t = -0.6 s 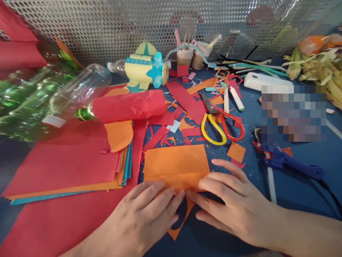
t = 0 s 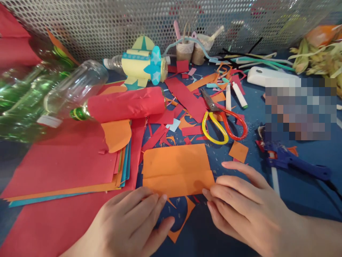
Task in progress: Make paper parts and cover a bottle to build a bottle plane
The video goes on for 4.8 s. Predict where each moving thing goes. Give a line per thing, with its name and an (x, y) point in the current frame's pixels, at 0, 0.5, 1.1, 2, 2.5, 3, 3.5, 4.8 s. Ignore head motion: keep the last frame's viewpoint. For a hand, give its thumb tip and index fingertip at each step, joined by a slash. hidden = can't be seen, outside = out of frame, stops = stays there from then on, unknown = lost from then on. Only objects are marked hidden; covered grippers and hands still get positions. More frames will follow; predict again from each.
orange folded paper: (178, 171) (178, 172) (180, 173) (198, 175) (214, 201) (200, 160) (202, 160) (202, 159)
left hand: (166, 213)/(167, 204) (154, 209)/(153, 209) (167, 193)/(167, 172) (191, 176)/(187, 159) (197, 190)/(194, 163) (190, 173)/(182, 145) (188, 173)/(186, 151) (179, 160)/(181, 156)
right hand: (210, 198)/(209, 209) (220, 198)/(221, 212) (209, 187)/(204, 172) (246, 176)/(230, 155) (240, 148)/(225, 146) (220, 162)/(207, 148) (224, 163)/(211, 145) (223, 160)/(210, 139)

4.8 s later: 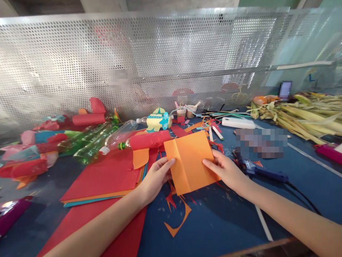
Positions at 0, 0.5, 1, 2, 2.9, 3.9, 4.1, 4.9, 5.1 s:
orange folded paper: (192, 162) (192, 163) (195, 166) (200, 217) (193, 187) (184, 168) (183, 174) (189, 187) (189, 189)
left hand: (178, 159)/(180, 162) (180, 160)/(182, 164) (176, 158)/(174, 165) (196, 206)/(192, 217) (181, 166)/(183, 171) (164, 146)/(172, 155) (165, 149)/(174, 158) (176, 167)/(183, 159) (182, 177)/(187, 167)
right hand: (202, 160)/(197, 154) (202, 160)/(197, 156) (199, 167)/(197, 160) (201, 187)/(201, 198) (192, 164)/(195, 167) (196, 146)/(194, 147) (195, 149)/(191, 149) (192, 158)/(189, 157) (191, 162)/(186, 160)

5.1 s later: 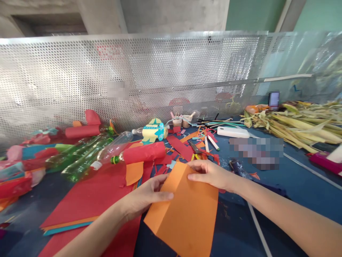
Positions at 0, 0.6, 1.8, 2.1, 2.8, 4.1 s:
orange folded paper: (184, 210) (173, 167) (154, 120) (165, 128) (169, 131) (169, 130)
scissors with yellow and red handles: (199, 152) (199, 156) (197, 166) (198, 166) (197, 163) (198, 163)
left hand: (177, 197)/(183, 183) (167, 172)/(165, 158) (152, 128)/(151, 122) (163, 133)/(164, 127) (166, 135)/(169, 128) (165, 134)/(167, 129)
right hand: (186, 178)/(181, 175) (199, 163)/(205, 161) (193, 164)/(195, 182) (194, 165)/(200, 182) (196, 165)/(199, 179) (197, 165)/(200, 177)

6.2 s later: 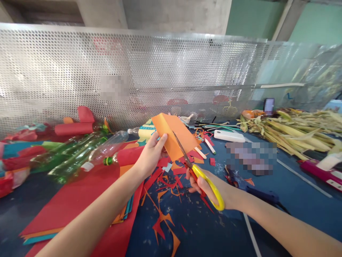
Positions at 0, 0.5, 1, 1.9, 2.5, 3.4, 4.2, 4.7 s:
orange folded paper: (174, 135) (173, 134) (173, 134) (172, 137) (176, 144) (178, 143) (177, 143) (171, 146)
left hand: (170, 134)/(170, 134) (170, 135)/(171, 134) (169, 135)/(170, 134) (175, 137)/(173, 133) (179, 140)/(176, 137) (179, 141)/(179, 136) (179, 141)/(178, 137) (170, 134)/(170, 131)

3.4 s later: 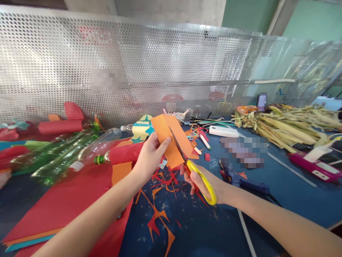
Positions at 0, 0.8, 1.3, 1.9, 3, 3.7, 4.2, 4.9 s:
orange folded paper: (172, 139) (171, 139) (165, 142) (169, 143) (170, 142) (167, 143) (170, 150) (173, 152)
left hand: (173, 137)/(173, 133) (172, 137)/(172, 134) (163, 130)/(163, 128) (167, 133)/(167, 130) (168, 133)/(169, 132) (165, 131)/(167, 131) (171, 135)/(172, 137) (173, 137)/(173, 140)
right hand: (190, 171)/(187, 178) (189, 172)/(188, 178) (187, 177)/(186, 180) (187, 178)/(183, 181) (187, 176)/(188, 179) (186, 178)/(187, 180) (184, 179)/(187, 182) (186, 178)/(187, 185)

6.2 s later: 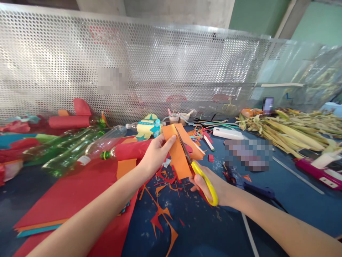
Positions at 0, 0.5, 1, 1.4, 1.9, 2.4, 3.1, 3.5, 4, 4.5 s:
orange folded paper: (178, 151) (178, 151) (178, 151) (178, 152) (181, 156) (182, 157) (174, 187) (171, 181) (173, 182) (176, 184)
scissors with yellow and red handles: (194, 168) (195, 168) (195, 167) (194, 167) (195, 165) (195, 160) (190, 161) stops
left hand: (179, 136)/(180, 138) (180, 135)/(181, 137) (180, 135)/(181, 137) (179, 137)/(181, 137) (184, 141)/(185, 141) (183, 143)/(184, 144) (172, 170)/(172, 181) (172, 173)/(173, 173) (179, 191)/(182, 184) (178, 201)/(180, 202)
right hand: (189, 178)/(190, 178) (189, 173)/(192, 178) (191, 171)/(195, 178) (188, 175)/(192, 179) (189, 172)/(190, 174) (186, 164)/(188, 170) (192, 190)/(180, 179) (185, 188)/(181, 191) (178, 191)/(187, 191) (180, 186)/(190, 188)

